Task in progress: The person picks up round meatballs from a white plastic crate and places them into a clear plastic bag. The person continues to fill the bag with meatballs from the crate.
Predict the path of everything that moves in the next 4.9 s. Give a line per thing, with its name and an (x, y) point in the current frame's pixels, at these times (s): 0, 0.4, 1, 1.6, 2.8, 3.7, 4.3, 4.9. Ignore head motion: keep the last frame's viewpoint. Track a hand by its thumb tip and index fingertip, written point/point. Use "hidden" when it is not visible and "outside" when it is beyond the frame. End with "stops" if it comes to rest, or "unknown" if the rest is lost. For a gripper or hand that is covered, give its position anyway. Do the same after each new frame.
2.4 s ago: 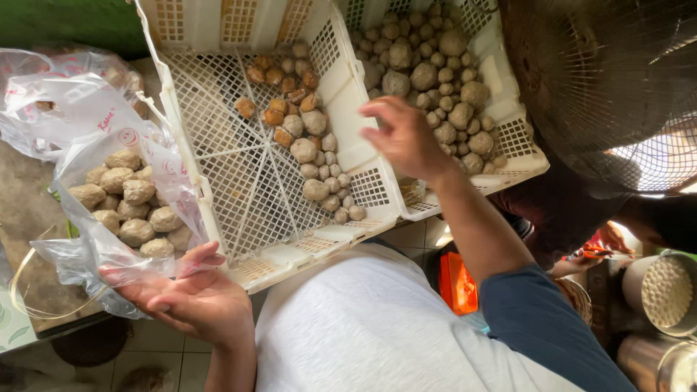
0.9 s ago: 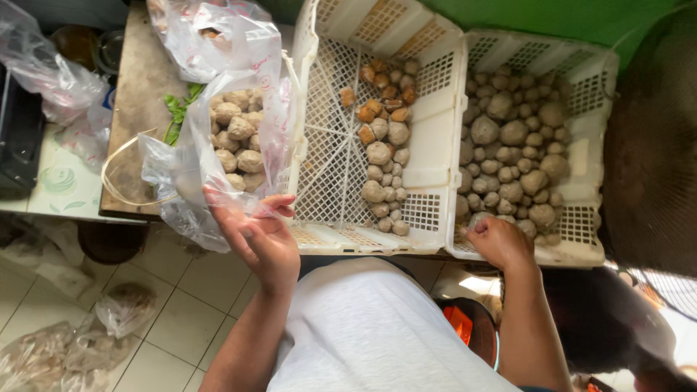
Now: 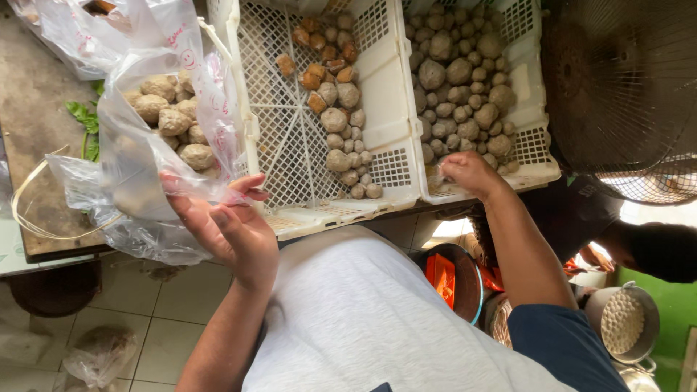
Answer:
clear plastic bag of meatballs: (169, 128) (191, 124) (152, 169) (158, 174) (154, 165) (140, 184) (74, 225) (63, 234)
small plastic pouch of yellow oil: (438, 177) (469, 160) (295, 167) (299, 173) (301, 161) (286, 156) (225, 146) (185, 120)
left hand: (212, 214)/(165, 182) (237, 202)/(185, 193) (306, 176)/(284, 144) (286, 168)/(285, 161) (280, 161)/(278, 152) (302, 174)/(284, 154) (142, 321)/(82, 268) (129, 332)/(83, 268)
right hand: (444, 171)/(442, 178) (500, 158)/(493, 159) (315, 146)/(312, 146) (314, 157)/(300, 134) (294, 170)/(296, 119) (294, 128)/(270, 106) (181, 143)/(201, 162) (145, 127)/(154, 138)

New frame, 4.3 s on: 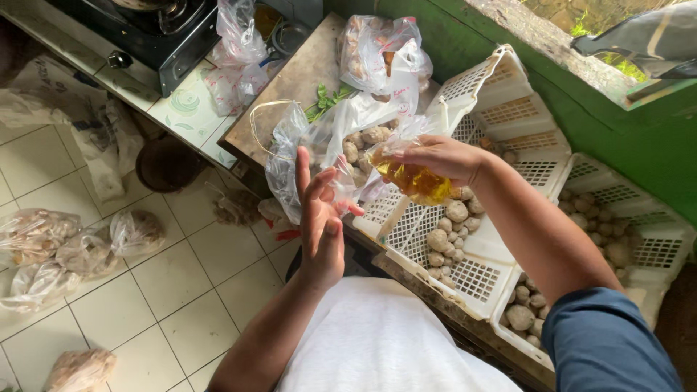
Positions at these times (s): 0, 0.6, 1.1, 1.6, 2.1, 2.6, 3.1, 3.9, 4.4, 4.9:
clear plastic bag of meatballs: (359, 147) (352, 147) (350, 145) (358, 149) (381, 151) (413, 154) (385, 142) (368, 157) (379, 121) (553, 148)
small plastic pouch of yellow oil: (414, 174) (401, 144) (399, 145) (399, 158) (418, 165) (600, 309) (520, 322) hidden hidden (513, 322)
left hand: (332, 220)/(329, 168) (325, 219)/(331, 168) (320, 217)/(330, 169) (328, 217)/(339, 170) (338, 217)/(345, 174) (365, 211)/(353, 182) (343, 194)/(318, 168) (340, 206)/(346, 204) (300, 75)/(313, 79) outside
right hand: (395, 154)/(386, 172) (379, 131)/(371, 139) (385, 133)/(376, 138) (390, 140)/(377, 142) (424, 153)/(405, 140) (586, 309)/(581, 296) (508, 344)/(503, 337) (405, 117)/(441, 94) (433, 32)/(419, 36) outside

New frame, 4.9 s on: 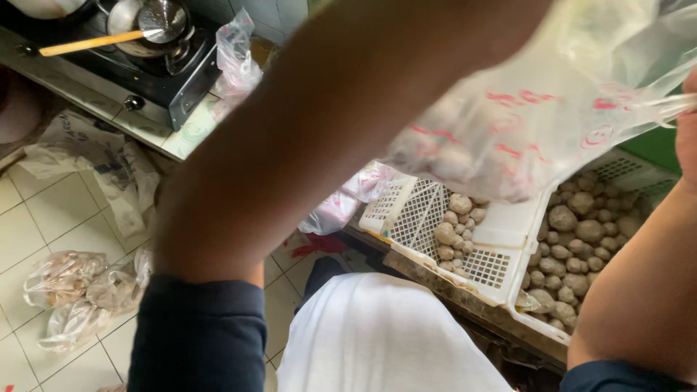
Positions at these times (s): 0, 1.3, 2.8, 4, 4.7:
clear plastic bag of meatballs: (501, 125) (450, 201) (471, 178) (528, 188) (474, 207)
left hand: outside/(595, 25) (481, 129)/(482, 137) (449, 118)/(451, 135) (486, 112)/(489, 127) (482, 160)/(481, 168)
right hand: outside (514, 163)/(506, 174) (519, 137)/(504, 149) (641, 85)/(614, 113) (551, 198)/(538, 203)

